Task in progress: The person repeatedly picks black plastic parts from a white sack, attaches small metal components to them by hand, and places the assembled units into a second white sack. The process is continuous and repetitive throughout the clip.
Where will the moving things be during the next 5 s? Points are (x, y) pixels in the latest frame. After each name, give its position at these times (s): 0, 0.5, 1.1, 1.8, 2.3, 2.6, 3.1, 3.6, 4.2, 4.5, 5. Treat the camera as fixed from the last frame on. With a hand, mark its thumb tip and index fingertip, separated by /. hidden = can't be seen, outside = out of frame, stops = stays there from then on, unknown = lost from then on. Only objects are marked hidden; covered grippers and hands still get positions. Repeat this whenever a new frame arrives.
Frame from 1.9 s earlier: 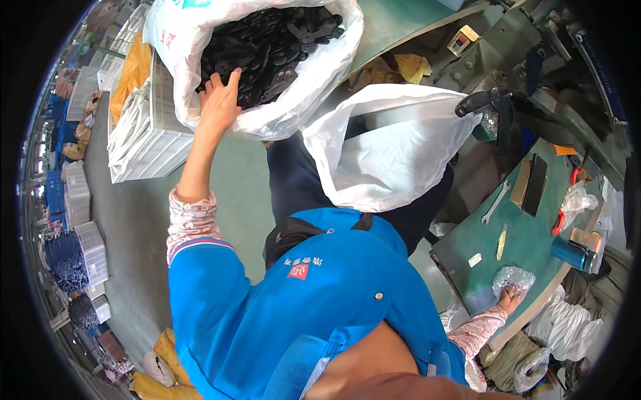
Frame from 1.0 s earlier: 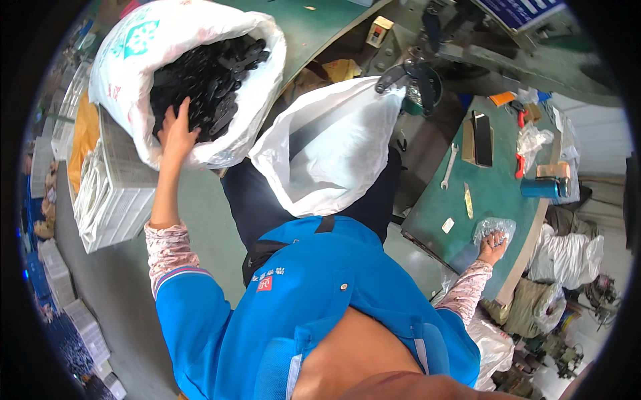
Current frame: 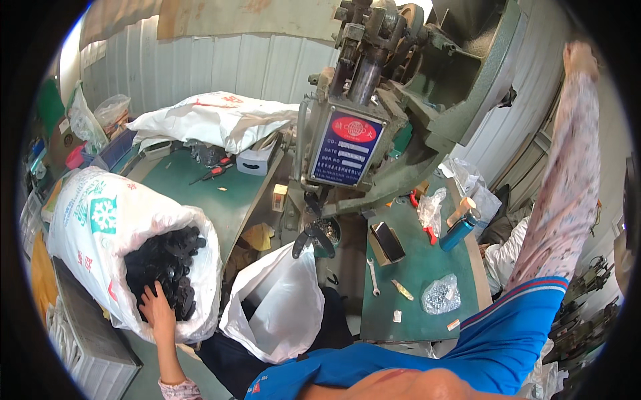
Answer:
left hand: (171, 312)/(155, 283) (170, 317)/(154, 286) (170, 317)/(153, 273) (273, 201)/(282, 200) (287, 151)/(290, 170) (289, 148)/(287, 172) (285, 164)/(282, 184) (285, 162)/(282, 183) (278, 166)/(283, 185) (246, 266)/(250, 282) (164, 307)/(155, 280)
right hand: (567, 53)/(560, 54) (433, 26)/(438, 32) (404, 79)/(410, 84) (348, 273)/(341, 277) (337, 218)/(330, 214) (330, 220)/(325, 213) (322, 220)/(320, 213) (316, 222)/(315, 216) (319, 217)/(318, 209) (311, 217)/(310, 210) (343, 213)/(340, 207)

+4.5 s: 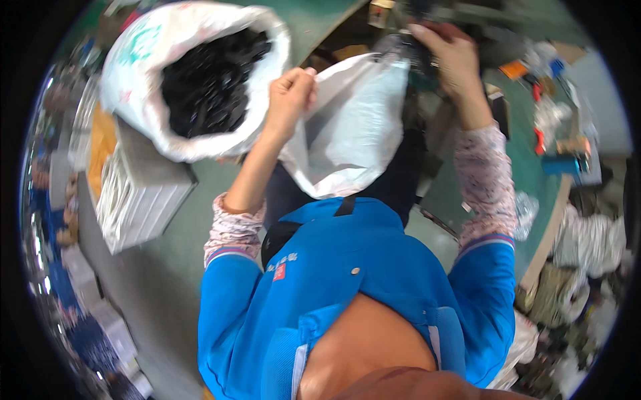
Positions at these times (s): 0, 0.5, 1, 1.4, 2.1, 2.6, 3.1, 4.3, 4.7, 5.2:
black hinged plastic part: (403, 44) (403, 44) (403, 44) (414, 45) (327, 157) hidden hidden hidden hidden hidden
handful of black plastic parts: hidden hidden hidden hidden hidden (188, 74) (313, 105) (356, 105) (340, 100) (338, 111)
black hinged plastic part: hidden hidden hidden hidden hidden hidden (329, 78) (417, 45) (416, 42) hidden
left hand: (313, 68)/(314, 89) (215, 118)/(210, 91) (214, 105)/(223, 73) (218, 105)/(213, 78) (223, 100)/(211, 84) (198, 64)/(184, 61) (308, 83)/(307, 71) (346, 85)/(360, 77) (343, 82)/(345, 70) (333, 81)/(342, 78)
right hand: (417, 32)/(418, 26) (461, 45)/(458, 37) (459, 89)/(443, 86) (440, 62)/(430, 63) (374, 137)/(375, 127) (357, 143)/(354, 134) (352, 70)/(354, 66) (431, 25)/(425, 22) (438, 51)/(431, 47) (378, 97)/(364, 85)

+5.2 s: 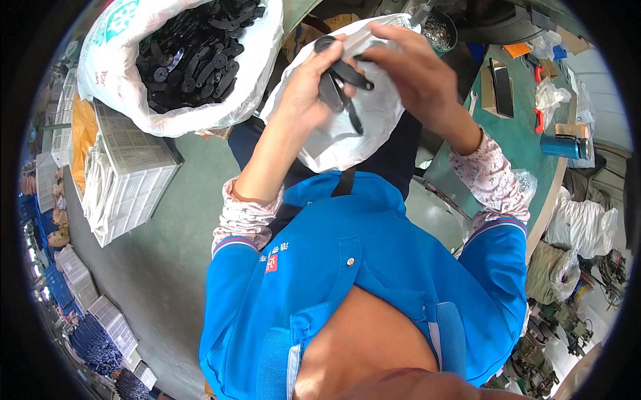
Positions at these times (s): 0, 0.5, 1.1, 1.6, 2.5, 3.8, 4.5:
handful of black plastic parts: (339, 78) (331, 55) (363, 69) (359, 67) (364, 71) hidden hidden
black hinged plastic part: hidden (382, 51) (430, 14) (442, 19) hidden hidden hidden
black hinged plastic part: hidden hidden hidden hidden hidden (372, 87) (431, 12)
left hand: (334, 46)/(342, 43) (325, 30)/(323, 30) (362, 67)/(370, 37) (372, 70)/(368, 43) (377, 64)/(375, 46) (355, 55)/(380, 63) (377, 82)/(394, 82)
right hand: (388, 64)/(374, 51) (420, 68)/(416, 46) outside (444, 9)/(431, 8) (454, 14)/(444, 7) (393, 91)/(384, 64) outside

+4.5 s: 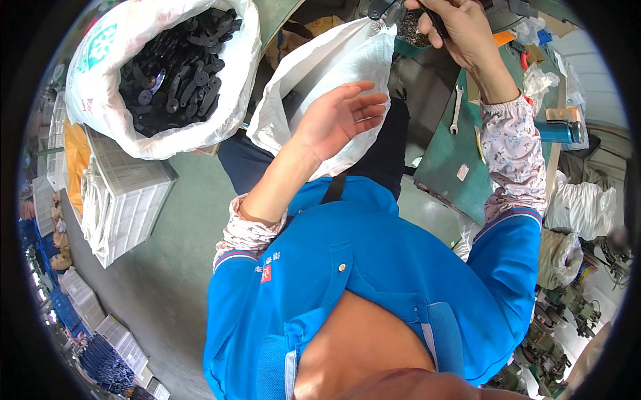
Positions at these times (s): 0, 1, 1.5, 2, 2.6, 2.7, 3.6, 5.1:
white sack with rolled rim: (324, 98) (317, 91) (314, 85) (299, 94) (302, 90) (297, 90) (277, 97) (318, 83)
left hand: (354, 86)/(373, 84) (253, 36)/(261, 40) outside (221, 121)/(208, 112) (235, 107)/(240, 99) (211, 100)/(218, 90) (209, 104)/(213, 100) (234, 14)/(232, 16)
right hand: outside (375, 105)/(385, 102) (360, 151)/(350, 149) (356, 128)/(350, 126) (391, 35)/(389, 38) (403, 17)/(397, 22) (310, 33)/(325, 45) (392, 83)/(387, 78)

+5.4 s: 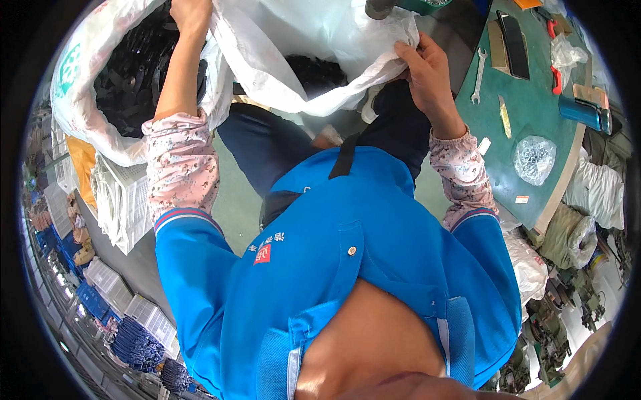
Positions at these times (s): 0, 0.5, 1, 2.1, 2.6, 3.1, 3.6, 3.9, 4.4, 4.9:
white sack with rolled rim: (312, 50) (322, 53) (333, 45) (338, 38) (340, 31) stops
left hand: outside outside outside (335, 134)/(342, 103) (211, 76)/(177, 43) (210, 86)/(189, 51) (197, 76)/(185, 52) (197, 77)/(192, 64) (191, 70)/(189, 60) (183, 83)/(184, 62)
right hand: (398, 47)/(393, 37) (402, 50)/(402, 50) (441, 69)/(445, 54) (420, 19)/(431, 20) (452, 41)/(462, 30) (427, 62)/(430, 50) (398, 74)/(397, 59) (396, 79)/(395, 65) (390, 83)/(387, 68) (393, 85)/(390, 71)

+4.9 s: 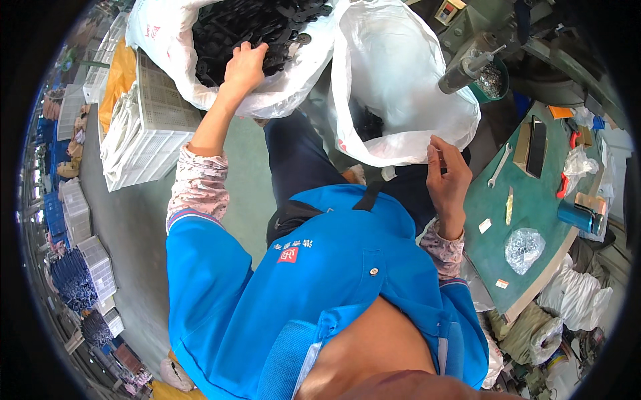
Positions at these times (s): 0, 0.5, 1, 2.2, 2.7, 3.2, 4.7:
large handful of black plastic parts: (250, 42) (248, 34) (243, 43) (270, 59) (268, 53) (289, 57) (383, 76)
black hinged plastic part: hidden hidden hidden hidden hidden (321, 30) (427, 123)
left hand: (254, 65)/(264, 47) (265, 41)/(258, 30) (258, 43)/(250, 31) (261, 42)/(283, 38) (286, 50)/(283, 36) (306, 52)/(308, 35) (404, 81)/(410, 61)
right hand: (432, 149)/(434, 137) (424, 145)/(424, 133) (359, 85)/(357, 73) (299, 43)/(287, 34) (291, 27)/(287, 18) (339, 66)/(321, 55) (444, 126)/(442, 113)

